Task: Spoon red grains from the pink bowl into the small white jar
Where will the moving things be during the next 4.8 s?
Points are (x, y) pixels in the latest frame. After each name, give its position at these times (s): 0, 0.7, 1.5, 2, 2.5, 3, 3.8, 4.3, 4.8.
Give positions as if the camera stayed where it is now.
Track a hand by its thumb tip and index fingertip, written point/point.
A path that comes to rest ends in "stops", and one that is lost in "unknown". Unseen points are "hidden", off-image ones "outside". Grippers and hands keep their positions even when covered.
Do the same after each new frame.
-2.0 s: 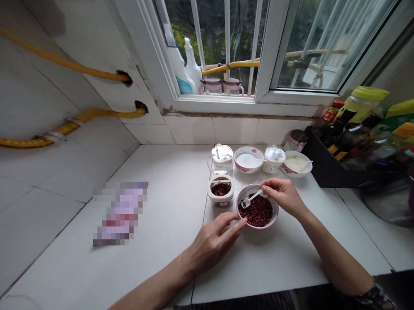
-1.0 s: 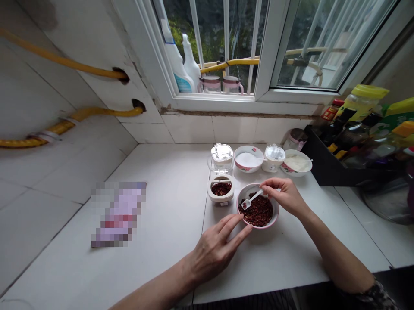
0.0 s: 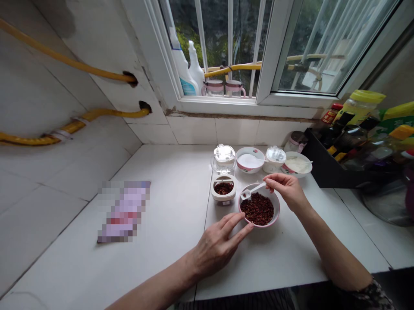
small white plastic spoon: (253, 190) (258, 190) (258, 197) (250, 179) (255, 185) (254, 200) (254, 204) (258, 198) (254, 203)
right hand: (263, 179)/(263, 180) (273, 179)/(268, 183) (270, 186)/(266, 188) (262, 171)/(259, 172) (271, 176)/(265, 180) (263, 188)/(258, 192) (263, 189)/(259, 194) (266, 186)/(262, 191) (263, 189)/(259, 195)

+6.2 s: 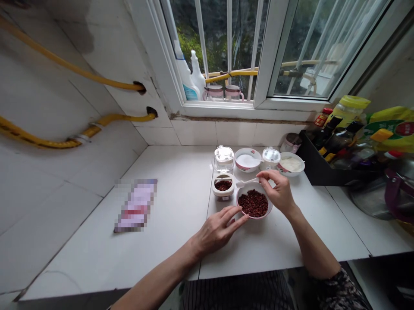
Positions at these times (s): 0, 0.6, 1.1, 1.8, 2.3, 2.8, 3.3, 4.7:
small white plastic spoon: (247, 183) (251, 193) (253, 189) (233, 184) (250, 196) (252, 193) (241, 183) (252, 192)
right hand: (260, 178)/(254, 179) (261, 183)/(257, 187) (263, 181)/(260, 183) (250, 185)/(240, 186) (258, 187)/(253, 192) (264, 183)/(260, 185) (253, 179)/(250, 178) (263, 183)/(258, 185)

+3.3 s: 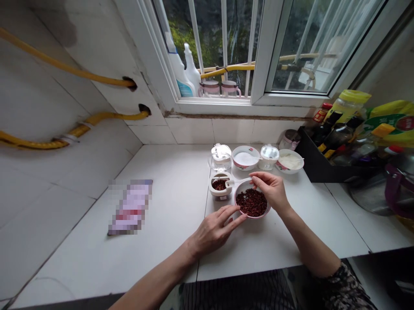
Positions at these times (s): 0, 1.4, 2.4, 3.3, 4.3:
small white plastic spoon: (239, 182) (251, 191) (250, 191) (232, 183) (249, 189)
right hand: (251, 178)/(248, 176) (261, 181)/(256, 184) (260, 183)/(255, 185) (250, 184)/(239, 184) (260, 180)/(256, 181)

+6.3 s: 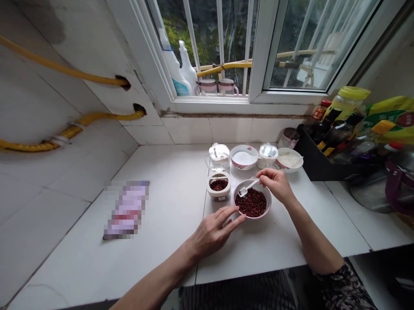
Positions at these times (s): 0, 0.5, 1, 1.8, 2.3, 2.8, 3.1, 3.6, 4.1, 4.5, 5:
small white plastic spoon: (250, 187) (232, 178) (250, 184) (248, 193) (249, 190) (229, 179) (241, 178) (246, 193) (247, 194) (246, 195) (248, 188)
right hand: (260, 178)/(256, 179) (246, 176)/(239, 176) (263, 175)/(258, 179) (259, 182)/(254, 186) (259, 180)/(256, 182) (243, 177)/(237, 179) (257, 175)/(251, 178) (256, 183)/(250, 187) (257, 184)/(253, 187) (256, 185)/(252, 189) (257, 179)/(256, 180)

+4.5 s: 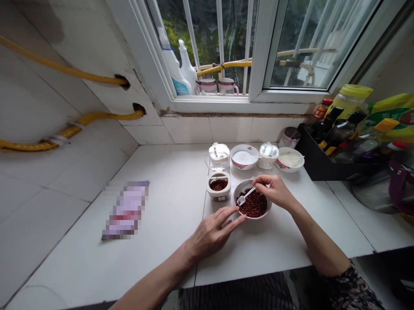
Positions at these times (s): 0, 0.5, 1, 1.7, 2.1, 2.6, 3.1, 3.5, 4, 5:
small white plastic spoon: (246, 195) (248, 188) (228, 183) (251, 192) (249, 195) (249, 190) (250, 187) (250, 185) (228, 184) (246, 193)
right hand: (256, 184)/(253, 188) (257, 179)/(256, 180) (242, 180)/(233, 184) (260, 182)/(256, 188) (258, 186)/(253, 190) (259, 181)/(257, 183) (259, 179)/(257, 182) (260, 177)/(260, 177) (242, 183)/(232, 185) (257, 183)/(253, 188)

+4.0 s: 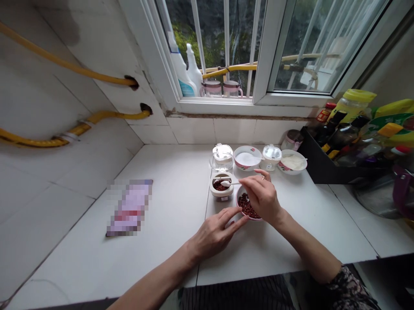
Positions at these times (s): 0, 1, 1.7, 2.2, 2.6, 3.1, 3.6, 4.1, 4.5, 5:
small white plastic spoon: (232, 184) (249, 194) (250, 194) (250, 194) (251, 192) (252, 190) (232, 185) (248, 196) (251, 193) (252, 192)
right hand: (246, 184)/(236, 185) (260, 185)/(256, 189) (261, 185)/(256, 189) (261, 185)/(257, 187) (263, 183)/(258, 186) (261, 181)/(260, 183) (246, 184)/(236, 186) (258, 186)/(253, 191) (262, 183)/(258, 186) (262, 184)/(257, 187)

